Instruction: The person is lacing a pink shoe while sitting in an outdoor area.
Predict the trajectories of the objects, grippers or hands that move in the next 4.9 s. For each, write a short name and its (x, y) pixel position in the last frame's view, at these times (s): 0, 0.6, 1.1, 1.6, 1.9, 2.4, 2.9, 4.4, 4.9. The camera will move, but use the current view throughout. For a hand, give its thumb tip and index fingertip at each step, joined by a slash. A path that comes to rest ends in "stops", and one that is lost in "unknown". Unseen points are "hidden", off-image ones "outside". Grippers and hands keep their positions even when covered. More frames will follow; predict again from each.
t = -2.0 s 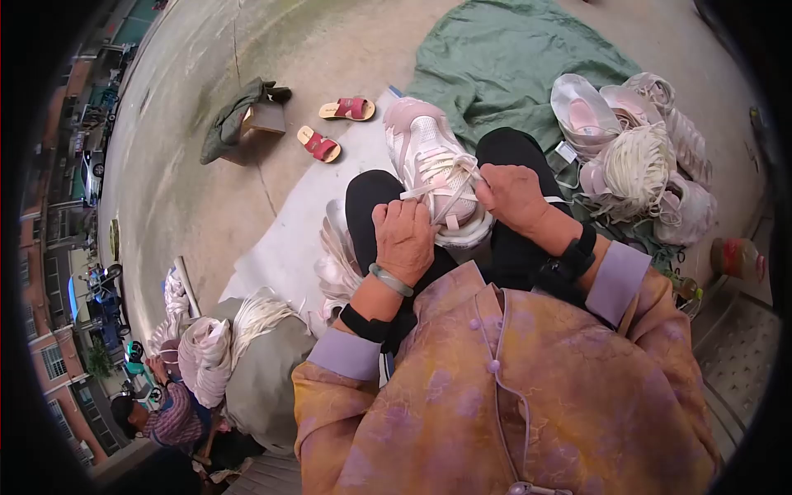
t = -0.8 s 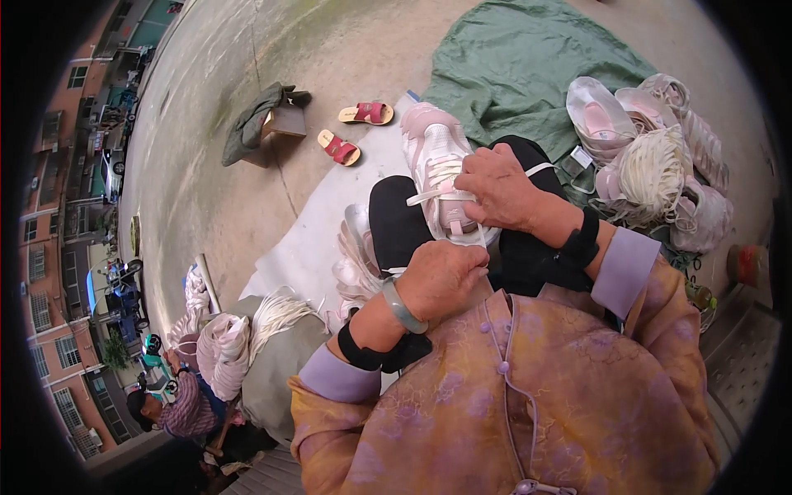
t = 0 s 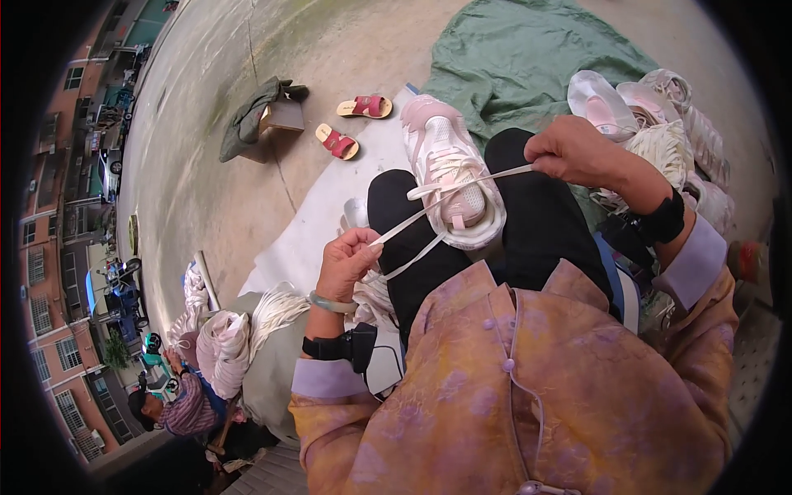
left hand: (379, 242)/(381, 239) (321, 270)/(319, 269) (314, 283)/(311, 284) (397, 246)/(400, 255) (434, 225)/(436, 233) (422, 214)/(425, 212) (432, 216)/(434, 215) (438, 197)/(438, 196) (441, 194)/(442, 196)
right hand: (543, 166)/(538, 162) (612, 177)/(613, 175) (611, 177)/(613, 177) (529, 184)/(532, 188) (496, 175)/(498, 178) (495, 173)/(497, 177) (496, 180)/(498, 182) (464, 207)/(456, 206) (459, 201)/(458, 208)

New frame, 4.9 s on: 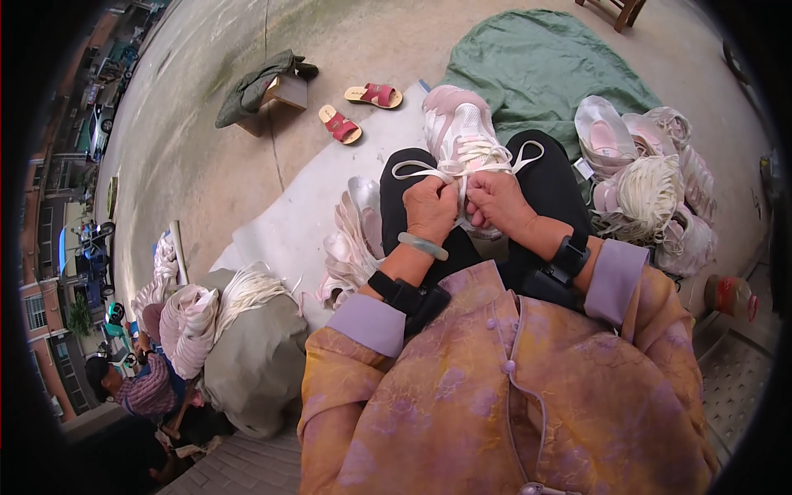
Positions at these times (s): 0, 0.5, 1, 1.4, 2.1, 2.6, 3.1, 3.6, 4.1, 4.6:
pink and white shoe upper: (464, 148) (472, 158) (469, 144) (470, 146) (472, 163) (472, 163) (472, 163) (472, 163) (472, 163) (461, 160)
white shoelace: (468, 168) (476, 171) (470, 163) (469, 162) (474, 177) (477, 176) (472, 153) stops
pink and white shoe upper: (364, 210) (364, 210) (364, 210) (364, 210) (364, 210) (364, 210) (364, 210) (343, 222) (391, 208) (369, 191)
left hand: (453, 182)/(452, 185) (443, 185)/(442, 189) (494, 191)/(496, 188) (493, 185)/(497, 187) (442, 234)/(443, 240) (328, 224)/(331, 229) (332, 220)/(335, 221) (323, 230)/(318, 238) (356, 240)/(353, 239) (354, 251)/(339, 226)
right hand: (470, 192)/(467, 199) (556, 230)/(559, 237) (508, 195)/(512, 190) (506, 196)/(510, 192) (507, 169)/(510, 181) (519, 163)/(511, 162) (544, 152)/(534, 158) (541, 155)/(533, 158) (527, 166)/(522, 167) (500, 168)/(510, 167)

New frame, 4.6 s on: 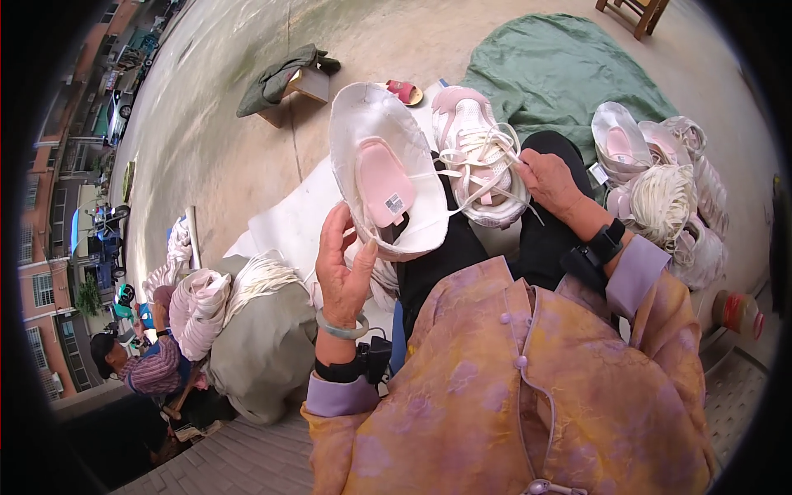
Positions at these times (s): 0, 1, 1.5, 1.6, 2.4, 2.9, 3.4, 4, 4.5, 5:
pink and white shoe upper: (478, 156) (466, 133) (470, 158) (472, 153) hidden hidden (464, 107) hidden hidden hidden
pink and white shoe upper: (386, 173) (387, 190) (399, 186) (407, 193) (490, 159) (478, 162) (463, 180) (488, 166) (480, 152) (484, 162)
left hand: (368, 235)/(355, 211) (409, 283)/(408, 259) (424, 278)/(420, 257) (446, 273)/(444, 254) (521, 237)/(518, 232) (420, 185)/(418, 184) (402, 107)/(399, 113) (467, 220)/(449, 200) (463, 176)/(451, 175) (475, 188)/(460, 191)
right hand: (516, 166)/(525, 166) (452, 173)/(452, 168) (452, 137)/(456, 136) (478, 135)/(480, 138) (517, 205)/(529, 177) (517, 217)/(525, 163) (519, 243)/(512, 185) (532, 219)/(540, 165) (522, 172)/(520, 148) (524, 185)/(522, 167)

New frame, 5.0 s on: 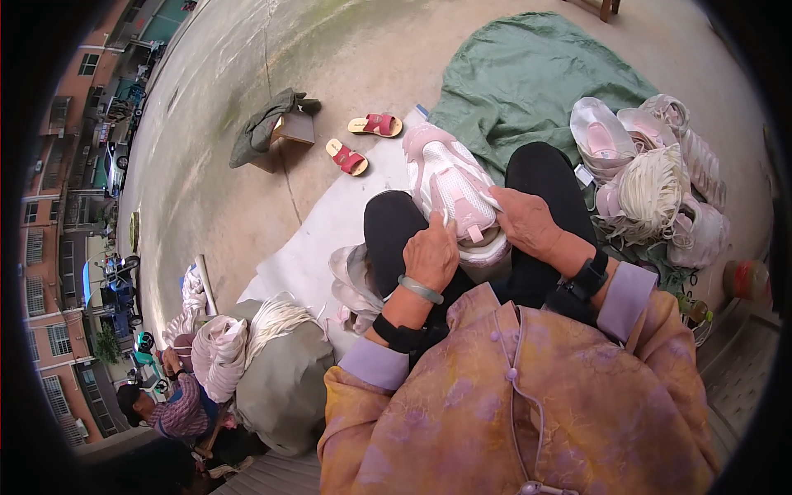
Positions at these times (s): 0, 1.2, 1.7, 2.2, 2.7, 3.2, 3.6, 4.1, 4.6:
white shoelace: hidden hidden hidden hidden (654, 189) (574, 207) (534, 208) (487, 186) (505, 182)
left hand: (453, 224)/(440, 228) (411, 223)/(412, 223) (426, 223)/(429, 225) (416, 229)/(418, 226) (418, 229)/(416, 225) (523, 238)/(529, 205) (441, 252)/(446, 254) (469, 228)/(471, 222) (453, 232)/(453, 228)
right hand: (499, 212)/(494, 195) (629, 189)/(631, 188) (631, 196)/(633, 198) (632, 194)/(630, 194) (637, 188)/(638, 190) (522, 244)/(521, 235) (627, 170)/(629, 170) (486, 219)/(483, 213) (541, 156)/(544, 159)

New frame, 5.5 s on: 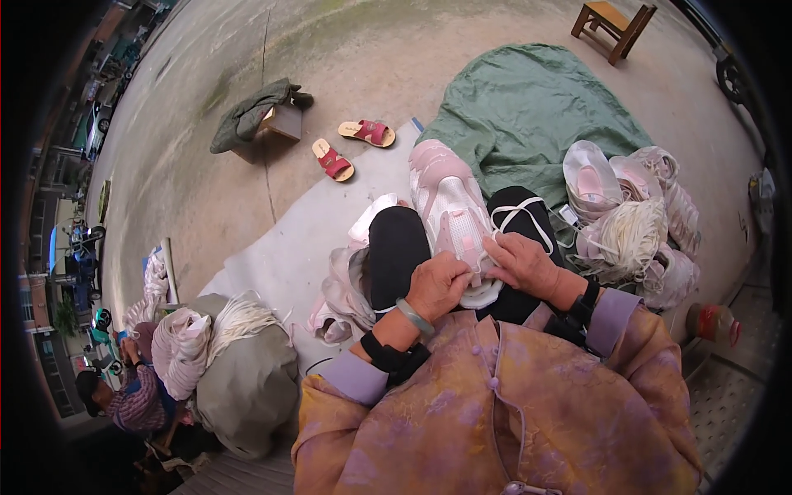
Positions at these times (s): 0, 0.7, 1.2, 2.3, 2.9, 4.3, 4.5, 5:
white shoelace: (514, 220) (522, 246) (478, 259) (452, 236) (451, 236) (443, 220) (430, 223) (435, 225)
left hand: (465, 276)/(466, 272) (461, 254)/(462, 253) (473, 249)/(473, 245) (457, 216)/(450, 212) (457, 218)/(450, 214) (436, 212)/(431, 213) (368, 225)/(368, 232) (403, 239)/(401, 213)
right hand: (493, 272)/(488, 242) (597, 246)/(591, 225) (494, 242)/(488, 235) (478, 209)/(479, 207) (474, 214)/(472, 209) (474, 218)/(471, 206) (494, 218)/(486, 203) (487, 221)/(488, 212)

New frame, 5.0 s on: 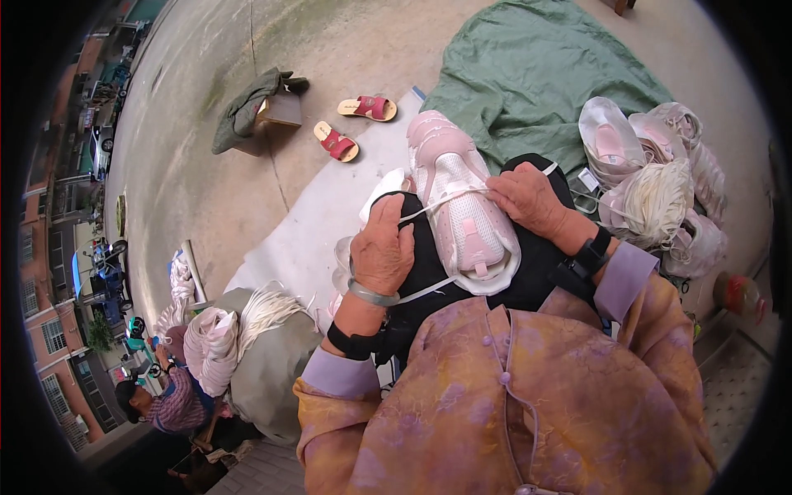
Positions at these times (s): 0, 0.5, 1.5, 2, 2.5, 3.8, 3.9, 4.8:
white shoelace: (448, 197) (446, 193) (453, 174) (460, 169) (462, 179) (452, 194) stops
left hand: (403, 227)/(397, 201) (312, 214)/(314, 212) (91, 277)/(89, 271) (56, 294)/(52, 288) (130, 251)/(133, 259) (438, 213)/(438, 220) (436, 216)/(437, 223) (439, 194)/(432, 200)
right hand: (494, 198)/(494, 189) (551, 167)/(556, 162) unknown

